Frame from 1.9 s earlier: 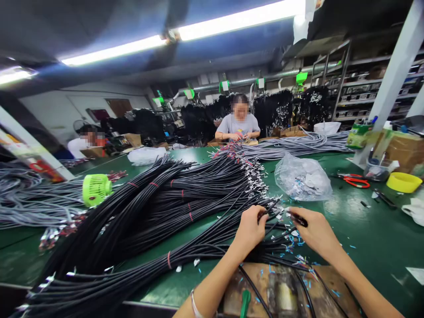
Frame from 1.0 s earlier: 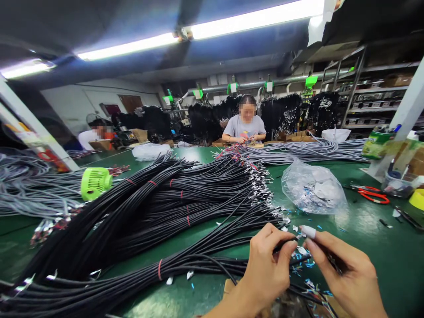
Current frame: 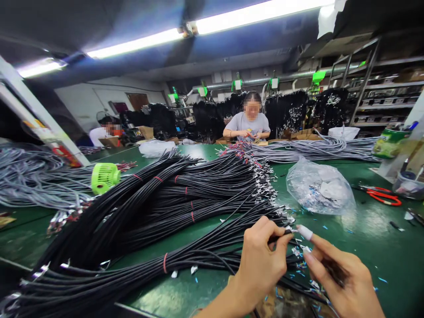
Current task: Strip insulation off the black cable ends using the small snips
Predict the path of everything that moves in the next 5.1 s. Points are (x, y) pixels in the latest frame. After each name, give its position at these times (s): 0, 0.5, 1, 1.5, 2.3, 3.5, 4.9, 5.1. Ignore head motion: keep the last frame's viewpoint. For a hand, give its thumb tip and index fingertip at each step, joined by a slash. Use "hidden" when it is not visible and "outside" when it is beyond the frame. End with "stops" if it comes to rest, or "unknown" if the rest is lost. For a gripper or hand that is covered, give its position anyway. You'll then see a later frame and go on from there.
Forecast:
small black snips: (333, 269) (319, 252) (325, 259) (354, 275) (335, 269) (319, 258) (338, 281) (333, 266)
black cable: (278, 236) (279, 237) (283, 241) (295, 254) (300, 253) (290, 243) (290, 249) (291, 240)
left hand: (286, 233)/(286, 244) (293, 240)/(281, 245) (293, 240)/(287, 247) (300, 242)/(287, 276) (294, 248)/(301, 256) (294, 234)/(286, 261) (296, 233)/(293, 250) (295, 229)/(288, 255)
right hand: (306, 255)/(299, 238) (307, 246)/(301, 229) (301, 250)/(294, 238) (315, 258)/(309, 246) (311, 252)/(308, 245) (305, 254)/(304, 236) (309, 256)/(308, 260) (305, 253)/(309, 243)

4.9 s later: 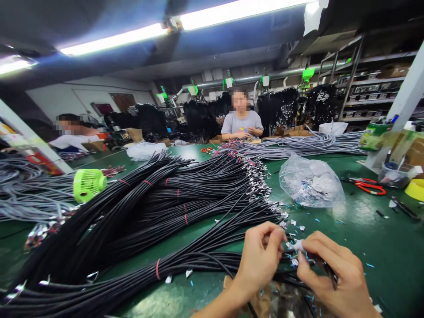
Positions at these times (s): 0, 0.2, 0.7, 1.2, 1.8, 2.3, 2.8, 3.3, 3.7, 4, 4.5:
small black snips: (329, 272) (324, 258) (316, 252) (334, 267) (333, 276) (330, 252) (321, 258) (320, 256) (321, 256) (322, 255) (324, 258)
black cable: (283, 245) (283, 236) (285, 238) (285, 236) (282, 236) (286, 240) (283, 244) (279, 240) stops
left hand: (288, 228)/(287, 245) (286, 225)/(281, 251) (289, 230)/(282, 258) (295, 238)/(291, 253) (297, 239)/(291, 238) (298, 247)/(303, 240) (290, 243)/(291, 246) (284, 242)/(292, 238) (285, 242)/(293, 238) (286, 242)/(293, 239) (285, 237)/(287, 259)
right hand: (302, 250)/(300, 254) (297, 247)/(301, 237) (301, 246)/(297, 237) (306, 246)/(299, 243) (312, 254)/(302, 247) (301, 243)/(302, 255) (296, 247)/(302, 268) (297, 249)/(284, 236) (299, 249)/(284, 237) (298, 248)/(285, 237) (300, 247)/(289, 237)

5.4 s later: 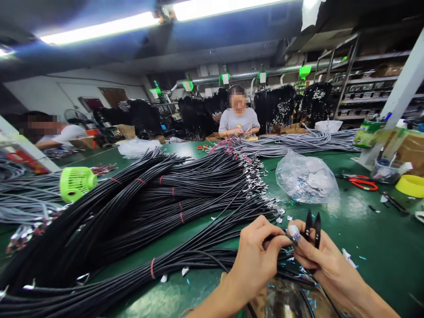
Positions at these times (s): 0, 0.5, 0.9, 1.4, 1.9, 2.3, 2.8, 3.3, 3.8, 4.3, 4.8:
small black snips: (313, 231) (319, 248) (323, 264) (380, 184) (321, 234) (313, 229) (325, 239) (325, 247) (319, 251) (320, 253) (316, 237)
black cable: (281, 235) (283, 241) (284, 241) (271, 231) (281, 233) (282, 237) (282, 233) (281, 235) (280, 232) (279, 234) (280, 241)
left hand: (283, 234)/(288, 243) (285, 237)/(287, 266) (289, 240)/(291, 262) (276, 229)/(280, 255) (284, 231)/(287, 247) (287, 234)/(288, 256) (284, 227)/(284, 254) (286, 236)/(283, 247) (284, 235)/(280, 245) (282, 236)/(281, 245) (283, 241)/(280, 250)
right hand: (294, 232)/(292, 240) (298, 240)/(301, 251) (297, 239)/(299, 251) (333, 186)/(334, 197) (297, 229)/(297, 234) (290, 228)/(289, 237) (295, 232)/(292, 223) (296, 235)/(293, 222) (295, 238)/(295, 239) (298, 241)/(295, 236) (290, 231)/(295, 252)

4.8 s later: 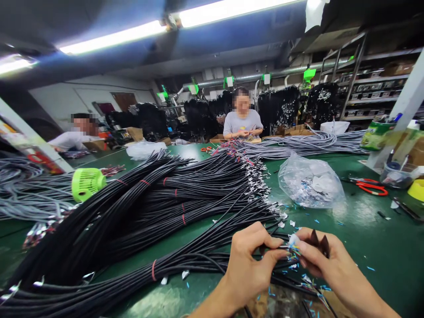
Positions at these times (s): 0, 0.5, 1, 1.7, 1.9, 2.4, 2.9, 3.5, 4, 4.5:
small black snips: (319, 245) (314, 253) (317, 255) (318, 257) (321, 257) (318, 256) (331, 248) (314, 241) (321, 240) (330, 249)
left hand: (284, 247)/(281, 257) (271, 240)/(274, 251) (273, 243)/(277, 255) (268, 241)/(277, 253) (273, 243)/(280, 246) (278, 232)/(273, 269) (292, 248)/(291, 264) (285, 247)/(289, 250) (286, 244)/(291, 269) (286, 242)/(288, 261)
right hand: (291, 237)/(296, 260) (295, 252)/(284, 236) (296, 247)/(282, 237) (294, 247)/(280, 239) (295, 245)/(283, 236) (296, 249)/(285, 242) (297, 242)/(302, 252) (295, 246)/(294, 250) (304, 230)/(309, 238) (298, 241)/(301, 251)

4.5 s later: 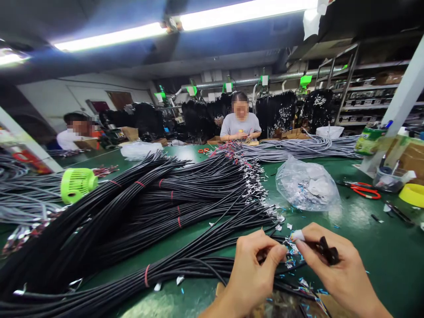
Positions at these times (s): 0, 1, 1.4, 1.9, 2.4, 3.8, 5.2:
small black snips: (327, 252) (342, 233) (305, 243) (305, 242) (321, 242) (318, 252) (304, 264)
black cable: (283, 245) (274, 239) hidden hidden hidden hidden hidden
black cable: hidden hidden hidden (276, 223) (274, 227) (274, 235) (281, 244)
left hand: (284, 245)/(286, 265) (269, 239)/(269, 242) (272, 241)/(274, 243) (273, 228)/(275, 225) (278, 229)/(283, 227) (270, 237)/(279, 238) (287, 245)/(280, 254)
right hand: (296, 243)/(299, 254) (314, 222)/(309, 220) (306, 244)/(291, 240) (303, 242)/(291, 238) (298, 234)/(299, 231) (300, 252)/(289, 238) (294, 254)/(286, 255)

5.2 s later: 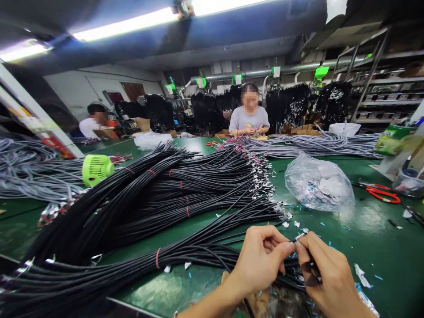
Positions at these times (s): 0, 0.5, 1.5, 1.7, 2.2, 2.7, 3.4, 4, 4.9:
small black snips: (314, 265) (335, 255) (321, 254) (321, 255) (332, 254) (325, 260) (333, 265) (332, 260) (330, 259)
black cable: (290, 243) (283, 239) (278, 237) (278, 238) (284, 245) (289, 249) (288, 256) (288, 251) (289, 249)
left hand: (297, 244)/(288, 252) (283, 240)/(286, 251) (282, 237)/(282, 248) (282, 238)/(283, 249) (287, 231)/(272, 263) (302, 249)/(295, 267) (295, 246)/(284, 274) (293, 241)/(285, 271) (293, 239)/(288, 265)
right hand: (303, 254)/(295, 254) (308, 242)/(306, 235) (299, 244)/(292, 233) (298, 245)/(291, 236) (303, 247)/(299, 240) (299, 249)/(299, 258) (307, 255)/(297, 253) (302, 250)/(296, 248) (300, 248)/(293, 243)

